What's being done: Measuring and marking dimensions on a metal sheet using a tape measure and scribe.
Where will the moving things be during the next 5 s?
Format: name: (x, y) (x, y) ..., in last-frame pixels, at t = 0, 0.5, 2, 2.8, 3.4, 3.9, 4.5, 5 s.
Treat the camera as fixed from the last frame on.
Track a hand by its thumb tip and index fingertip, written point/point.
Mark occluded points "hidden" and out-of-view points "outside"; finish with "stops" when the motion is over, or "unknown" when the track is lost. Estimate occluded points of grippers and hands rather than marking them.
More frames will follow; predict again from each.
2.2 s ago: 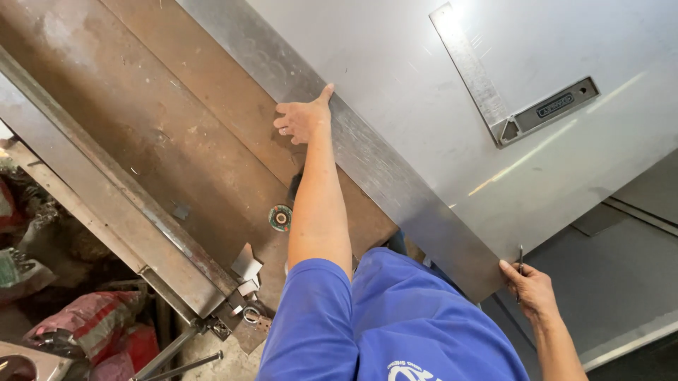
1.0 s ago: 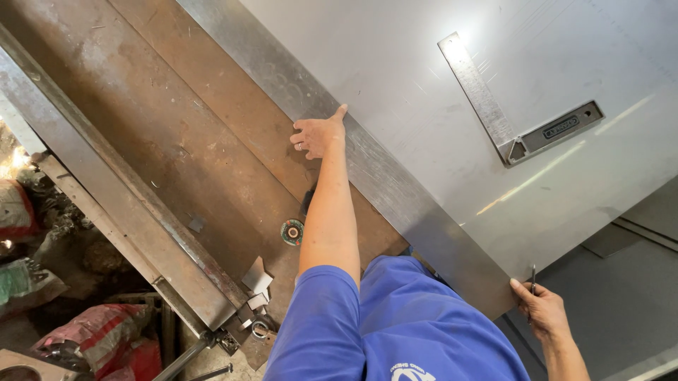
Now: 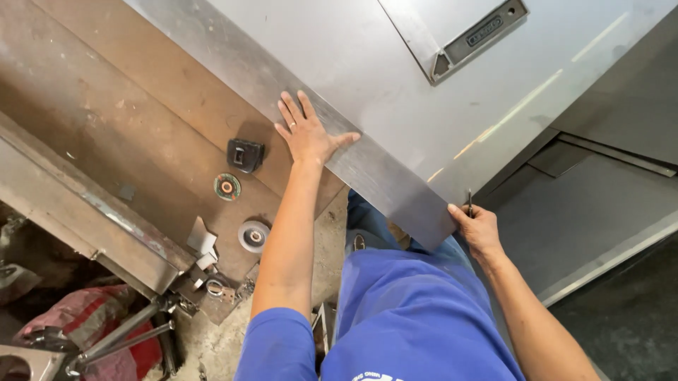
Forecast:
long metal strip: (270, 90) (300, 117) (270, 93) (272, 93) (233, 63) (222, 52) (248, 71) (286, 97)
thin metal scribe: (469, 203) (471, 205) (470, 204) (469, 203) (277, 23) outside (284, 50) (377, 115)
left hand: (358, 141)/(295, 93) (362, 142)/(301, 90) (359, 147)/(297, 93) (354, 146)/(296, 91) (341, 141)/(276, 78) (336, 138)/(279, 78) (341, 139)/(282, 78) (362, 141)/(319, 104)
right hand: (451, 207)/(451, 214) (452, 207)/(457, 218) (451, 208)/(454, 216) (454, 207)/(457, 216) (301, 40)/(284, 18) outside (334, 97)/(317, 84) (392, 129)/(378, 118)

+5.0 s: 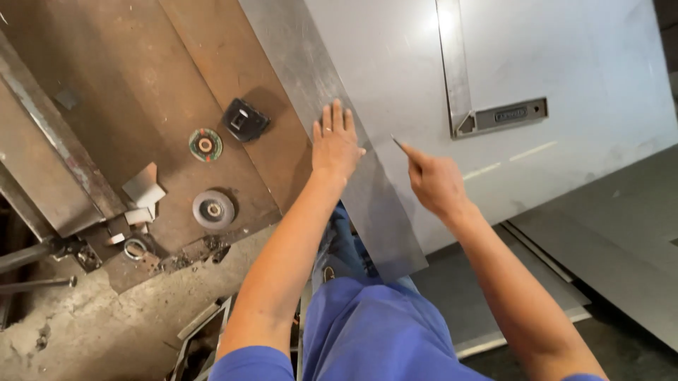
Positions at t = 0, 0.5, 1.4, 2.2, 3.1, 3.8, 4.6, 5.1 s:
long metal strip: (312, 85) (328, 118) (332, 123) (296, 58) (327, 106) (189, 140) (129, 106) (104, 84)
thin metal scribe: (399, 144) (377, 153) hidden outside hidden (447, 295) (460, 180) (458, 115)
left hand: (364, 159)/(343, 107) (392, 213)/(359, 142) (395, 216)/(359, 144) (389, 208)/(358, 144) (387, 228)/(338, 198) (220, 290)/(220, 292) (173, 247)/(152, 247) (243, 285)/(235, 284)
right hand: (409, 163)/(399, 147) (389, 173)/(382, 159) (442, 256)/(443, 257) outside (431, 291)/(422, 286) (457, 306)/(448, 308) (442, 191)/(445, 187) (445, 127)/(471, 117)

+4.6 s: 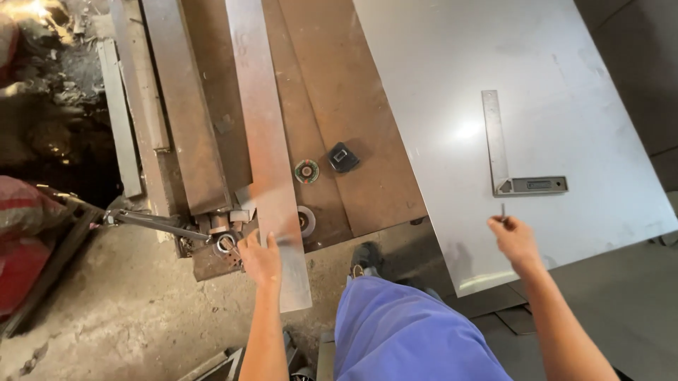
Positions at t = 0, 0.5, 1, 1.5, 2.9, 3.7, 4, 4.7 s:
long metal strip: (265, 132) (266, 113) stops
thin metal scribe: (503, 215) (498, 174) (490, 191) hidden hidden hidden hidden hidden
small try square with dark handle: (500, 167) (491, 158) (472, 185) (315, 211) (280, 228) stops
large rectangular metal sheet: (503, 106) (503, 106) (503, 106) (503, 106) (486, 86) (514, 101) (488, 74) (499, 50)
left hand: (269, 235)/(253, 232) (312, 281)/(303, 281) (352, 274)/(342, 273) (330, 229)/(330, 238) (447, 241)/(436, 220) (507, 255)/(486, 211) (515, 226)/(480, 189) (531, 186)/(479, 177)
right hand: (489, 222)/(490, 222) (488, 181)/(507, 178) (473, 206)/(485, 206) (337, 237)/(335, 239) (472, 265)/(477, 250) (539, 247)/(566, 222) (563, 220)/(587, 200) (630, 187)/(645, 159)

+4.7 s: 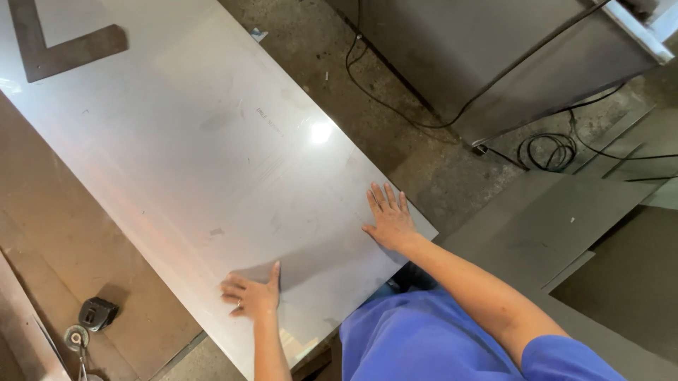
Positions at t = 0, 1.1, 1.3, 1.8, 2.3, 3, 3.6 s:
large rectangular metal sheet: (191, 143) (212, 148) (189, 133) (169, 112) (165, 92) (177, 134) (177, 134)
large dark L-shaped steel square: (42, 60) (42, 60) (42, 60) (42, 60) (36, 60) outside outside
left hand: (279, 266)/(226, 279) (362, 190)/(301, 208) (350, 182)/(299, 206) (308, 166)/(279, 195) (218, 101)/(202, 141) (161, 105)/(151, 140) (166, 107)/(154, 143)
right hand: (364, 231)/(370, 195) (421, 210)/(396, 197) (393, 169)/(373, 164) (276, 55)/(271, 49) (132, 49)/(116, 24) (71, 94)/(72, 88) (19, 194)/(11, 196)

